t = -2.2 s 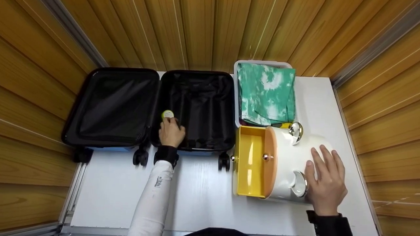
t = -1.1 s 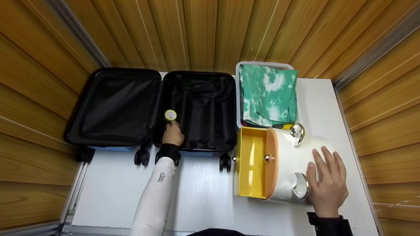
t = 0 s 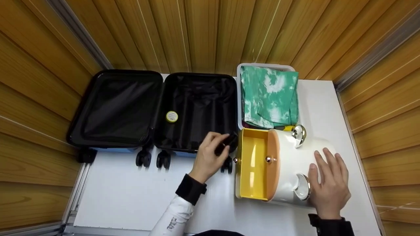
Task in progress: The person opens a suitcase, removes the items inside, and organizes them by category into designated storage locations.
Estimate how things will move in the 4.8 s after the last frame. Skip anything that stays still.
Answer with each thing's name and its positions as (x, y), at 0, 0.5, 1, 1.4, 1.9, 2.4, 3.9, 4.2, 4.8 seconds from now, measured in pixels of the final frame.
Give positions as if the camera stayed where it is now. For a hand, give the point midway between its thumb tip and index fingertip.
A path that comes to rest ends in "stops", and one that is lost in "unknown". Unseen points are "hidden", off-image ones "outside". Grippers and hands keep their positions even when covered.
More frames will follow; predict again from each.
yellow organizer drawer: (253, 163) (253, 163) (253, 163) (253, 163) (253, 163) (253, 164) (263, 164) stops
green organizer drawer: hidden hidden hidden hidden hidden hidden (256, 167) (256, 167) (248, 168)
black lipstick tube: (226, 142) (260, 164) (258, 171) (257, 176) (255, 183) (255, 183) hidden hidden hidden
left hand: (232, 142) (258, 167) (260, 178) (262, 175) (245, 159) (244, 163) (259, 169) (255, 171) (237, 168)
right hand: (319, 161) (319, 161) (318, 162) (319, 162) (319, 162) (319, 162) (311, 161) stops

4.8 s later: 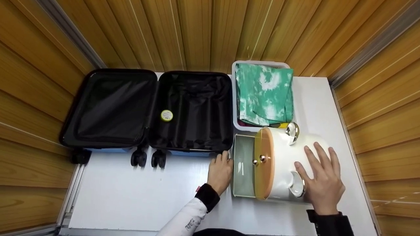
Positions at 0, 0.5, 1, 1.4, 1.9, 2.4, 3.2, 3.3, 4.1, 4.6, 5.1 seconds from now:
small round yellow jar: (167, 115) (167, 115) (167, 115) (167, 115) (176, 112) (185, 109) (226, 127) (232, 134) hidden hidden (245, 168)
left hand: (232, 166) (229, 157) (188, 116) (178, 117) (178, 123) (190, 111) (234, 130) (241, 137) (252, 167) (252, 169) (239, 162)

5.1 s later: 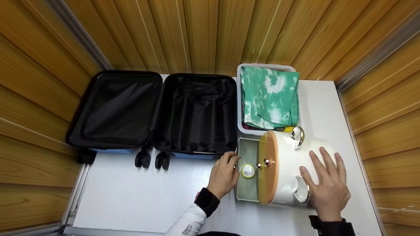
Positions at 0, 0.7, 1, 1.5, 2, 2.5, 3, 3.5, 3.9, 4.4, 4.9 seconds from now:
white cosmetic organizer with silver ears: (297, 168) (297, 168) (297, 168) (297, 168) (297, 168) (298, 167) (308, 169) (327, 167) (342, 154) (347, 126) (340, 98)
green organizer drawer: (248, 169) (248, 169) (250, 170) (256, 169) stops
left hand: (242, 165) (239, 169) (243, 170) (258, 171) (254, 172) (218, 160) stops
right hand: (311, 162) (311, 162) (311, 162) (310, 162) (318, 163) (282, 174) (298, 182) (328, 181) (349, 170) (370, 140) (353, 109)

